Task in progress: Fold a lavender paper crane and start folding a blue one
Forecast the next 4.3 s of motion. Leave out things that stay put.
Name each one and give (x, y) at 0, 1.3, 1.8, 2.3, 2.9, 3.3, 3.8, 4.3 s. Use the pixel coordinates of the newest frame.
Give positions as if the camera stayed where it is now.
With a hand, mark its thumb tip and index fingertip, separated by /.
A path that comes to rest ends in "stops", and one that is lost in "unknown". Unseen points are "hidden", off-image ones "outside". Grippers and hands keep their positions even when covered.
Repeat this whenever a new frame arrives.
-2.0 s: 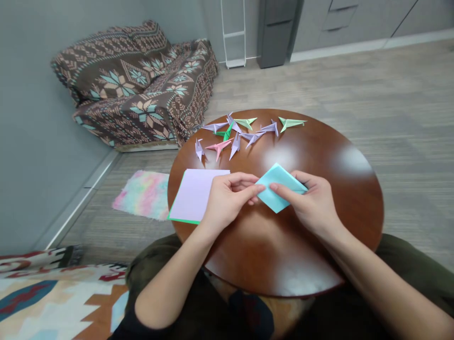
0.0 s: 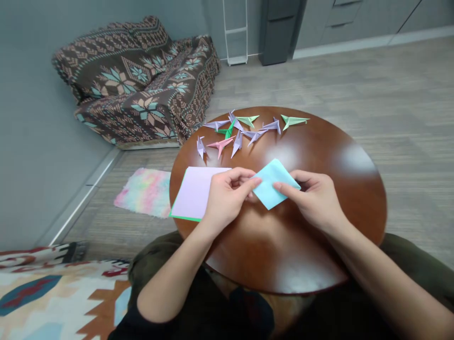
light blue origami paper: (274, 183) (277, 189) (264, 175) (273, 188) (278, 191) (277, 195) (265, 183) (260, 172)
left hand: (269, 178)/(259, 181) (275, 200)/(271, 193) (263, 176)/(252, 180) (273, 184)/(264, 189) (268, 182)/(268, 176) (276, 192)/(269, 186) (262, 179)/(253, 173) (253, 172)/(243, 172)
right hand: (272, 185)/(278, 192) (308, 159)/(310, 173) (276, 182)/(278, 187) (268, 192)/(266, 190) (269, 190)/(268, 186) (270, 197)/(271, 197) (275, 192)/(276, 196) (284, 179)/(285, 181)

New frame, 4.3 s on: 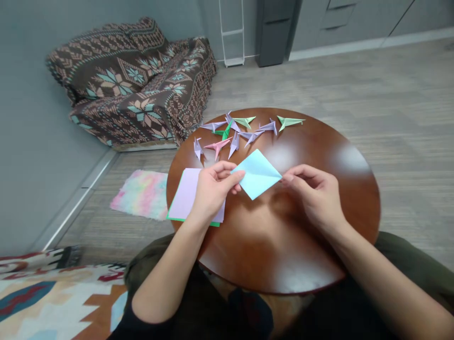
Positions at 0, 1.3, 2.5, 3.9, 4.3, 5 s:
light blue origami paper: (256, 174) (270, 200) (267, 199) (272, 203) (275, 197) (272, 186)
left hand: (250, 173)/(240, 174) (272, 198)/(274, 200) (268, 193)/(271, 192) (269, 191)/(267, 195) (267, 188)/(262, 190) (264, 192)/(258, 197)
right hand: (280, 180)/(281, 182) (274, 196)/(274, 200) (276, 195)/(271, 202) (273, 194)/(280, 196) (267, 194)/(278, 183) (272, 192)/(285, 179)

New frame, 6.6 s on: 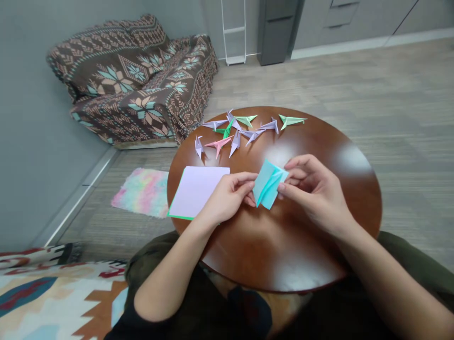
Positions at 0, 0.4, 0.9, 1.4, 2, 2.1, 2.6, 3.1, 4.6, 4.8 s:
light blue origami paper: (269, 183) (265, 184) (259, 175) (260, 170) (258, 189) (258, 189) (269, 217) (260, 203) (247, 182) (246, 183)
left hand: (265, 181)/(269, 179) (271, 192)/(270, 165) (247, 168)/(247, 157) (249, 168)/(250, 161) (254, 172)/(248, 178) (253, 171)/(243, 165) (262, 178)/(256, 187) (235, 161)/(234, 172) (236, 165)/(235, 181) (233, 164)/(231, 183)
right hand: (277, 185)/(289, 173) (273, 195)/(264, 186) (295, 183)/(285, 157) (293, 177)/(289, 158) (258, 194)/(260, 195) (259, 193)/(266, 202) (261, 194)/(266, 204) (267, 199)/(277, 208) (258, 183)/(264, 185) (260, 181)/(266, 190)

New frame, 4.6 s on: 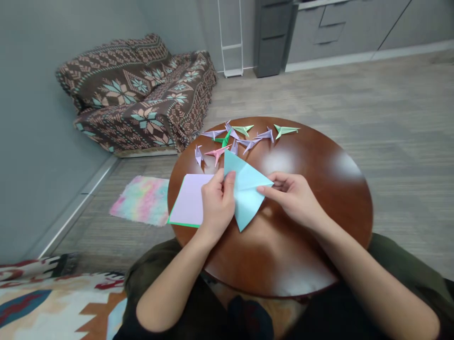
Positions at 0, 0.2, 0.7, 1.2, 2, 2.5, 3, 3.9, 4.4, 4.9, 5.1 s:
light blue origami paper: (245, 189) (244, 190) (254, 182) (253, 190) (253, 220) (252, 193) (254, 199) (254, 200) (250, 235) (245, 250) (254, 229)
left hand: (234, 173)/(234, 188) (232, 172)/(229, 190) (255, 181)/(239, 159) (246, 176)/(244, 190) (260, 197)/(255, 208) (246, 178)/(243, 180) (244, 172)/(257, 175) (238, 176)/(255, 171) (265, 215)/(268, 215) (264, 239)/(258, 227) (261, 224)/(257, 212)
right hand: (254, 190)/(261, 191) (256, 188)/(262, 196) (260, 183)/(271, 198) (261, 186)/(268, 179) (269, 185)/(273, 189) (259, 190)/(272, 200) (258, 194)/(269, 199) (261, 207)/(254, 214) (267, 205)/(257, 187) (267, 220)/(268, 220) (270, 209)/(277, 210)

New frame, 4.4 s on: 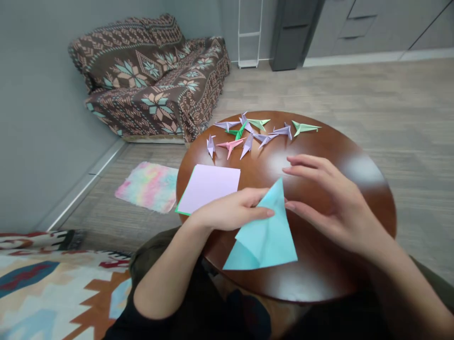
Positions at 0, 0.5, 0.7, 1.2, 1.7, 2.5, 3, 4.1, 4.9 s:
light blue origami paper: (267, 234) (259, 249) (269, 228) (266, 208) (266, 206) (270, 204) (274, 208) (276, 201) (276, 202)
left hand: (287, 215)/(288, 215) (282, 240)/(274, 226) (278, 224)/(273, 211) (279, 201)/(263, 201) (275, 196)/(264, 200) (275, 194)/(277, 189) (276, 206)/(278, 201) (277, 195)/(275, 193) (277, 194)/(276, 191)
right hand: (287, 204)/(280, 184) (285, 220)/(285, 220) (289, 209)/(295, 211) (284, 199)/(297, 199) (287, 195)/(300, 199) (289, 189)/(296, 182) (290, 189)/(294, 192) (285, 193)/(286, 195) (286, 193)/(287, 193)

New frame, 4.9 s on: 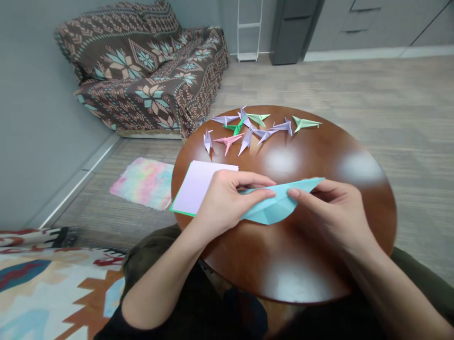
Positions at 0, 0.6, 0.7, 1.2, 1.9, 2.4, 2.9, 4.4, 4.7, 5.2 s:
light blue origami paper: (276, 201) (276, 202) (276, 202) (277, 207) (284, 210) (280, 219) (287, 227) (287, 236) (282, 228) (276, 243)
left hand: (278, 193)/(276, 189) (276, 192)/(277, 190) (276, 193)/(277, 191) (280, 198)/(281, 196) (294, 207)/(280, 198) (291, 189)/(278, 194) (292, 197)/(278, 200) (285, 182)/(273, 188) (291, 191)/(281, 193) (306, 219)/(290, 210)
right hand: (286, 192)/(287, 192) (286, 191)/(287, 193) (286, 191)/(287, 192) (281, 197)/(286, 205) (287, 189)/(290, 195) (274, 206)/(270, 205) (276, 214)/(273, 212) (276, 225)/(282, 229) (274, 220)/(280, 226) (294, 200)/(294, 202)

